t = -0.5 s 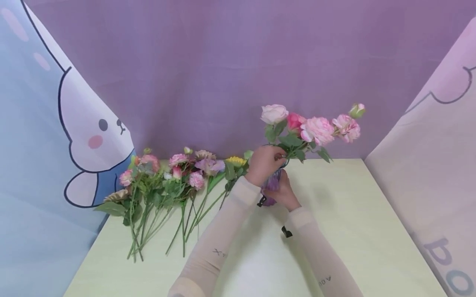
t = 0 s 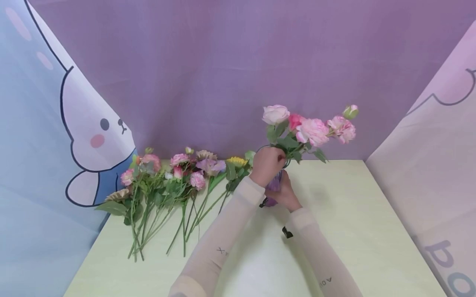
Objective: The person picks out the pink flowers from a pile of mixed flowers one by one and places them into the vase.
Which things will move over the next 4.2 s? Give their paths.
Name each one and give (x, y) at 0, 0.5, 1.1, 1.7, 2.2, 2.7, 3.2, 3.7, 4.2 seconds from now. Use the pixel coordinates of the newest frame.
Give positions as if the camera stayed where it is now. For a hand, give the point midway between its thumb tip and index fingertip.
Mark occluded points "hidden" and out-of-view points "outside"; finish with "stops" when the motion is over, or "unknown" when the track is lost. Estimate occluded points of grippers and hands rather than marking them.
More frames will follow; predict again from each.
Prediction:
left hand: (284, 158) (279, 162) (276, 159) (242, 166) (218, 178) (201, 188) (172, 206) (164, 215) (162, 216)

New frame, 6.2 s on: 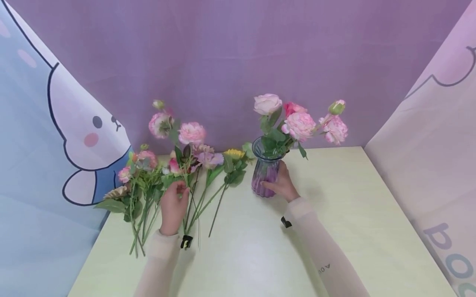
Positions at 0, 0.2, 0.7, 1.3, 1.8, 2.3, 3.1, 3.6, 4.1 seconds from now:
pink peony sprig with green bud: (181, 151) (185, 144) (195, 128) (214, 95) (226, 70) (229, 66) (234, 70) (252, 86) (259, 96)
left hand: (186, 186) (191, 180) (205, 167) (228, 140) (241, 121) (248, 115) (254, 117) (263, 129) (267, 136)

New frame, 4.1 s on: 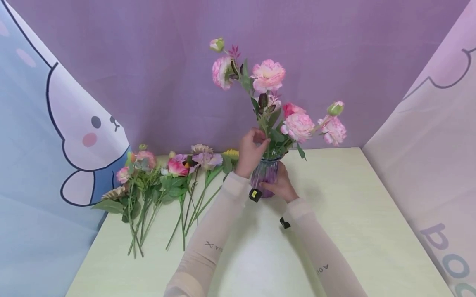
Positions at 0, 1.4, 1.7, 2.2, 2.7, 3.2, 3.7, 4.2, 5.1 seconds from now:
pink peony sprig with green bud: (259, 97) (259, 113) (260, 113) (256, 118) (254, 127) stops
left hand: (266, 137) (261, 139) (258, 135) (257, 139) (255, 152) (255, 148) (227, 159) (185, 184) (156, 204)

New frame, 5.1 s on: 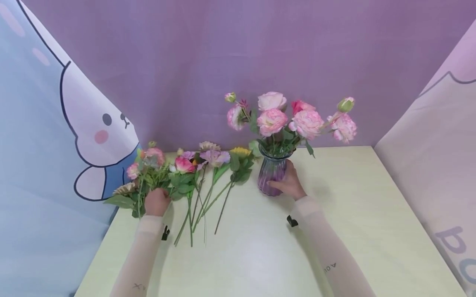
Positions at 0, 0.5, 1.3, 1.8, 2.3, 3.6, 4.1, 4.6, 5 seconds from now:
bright pink rose: (179, 177) (179, 177) (179, 178) (180, 176) (181, 162) (226, 124) (240, 105) (252, 93) (264, 85)
left hand: (165, 200) (162, 199) (163, 205) (161, 201) (170, 187) (222, 162) (239, 146) (250, 134) (258, 127)

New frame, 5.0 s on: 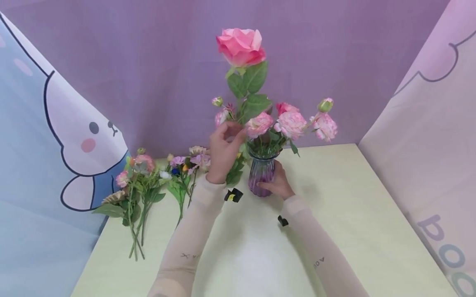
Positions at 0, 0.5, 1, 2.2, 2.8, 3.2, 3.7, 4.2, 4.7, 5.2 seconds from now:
bright pink rose: (245, 89) (261, 87) (278, 105) (284, 126) (287, 132) (286, 136) (284, 138) (275, 142) stops
left hand: (244, 129) (253, 124) (261, 130) (263, 147) (266, 139) (265, 146) (266, 154) (262, 153) (232, 157) (186, 177)

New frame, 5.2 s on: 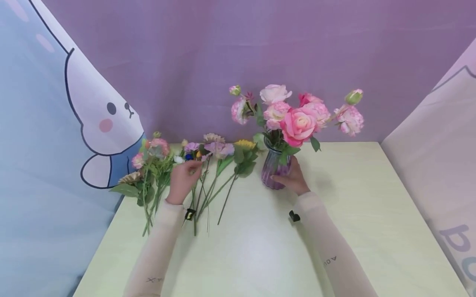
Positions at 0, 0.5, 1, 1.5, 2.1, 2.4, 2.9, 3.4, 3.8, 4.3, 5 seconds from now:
coral pink flower sprig: (152, 161) (152, 161) (152, 161) (152, 161) (151, 160) (151, 159) (150, 159) (145, 155) (141, 148) (152, 139) (163, 128)
left hand: (200, 165) (156, 183) (138, 194) (139, 194) (142, 193) (143, 194) (141, 190) (140, 190) (139, 184) (155, 174) (178, 163)

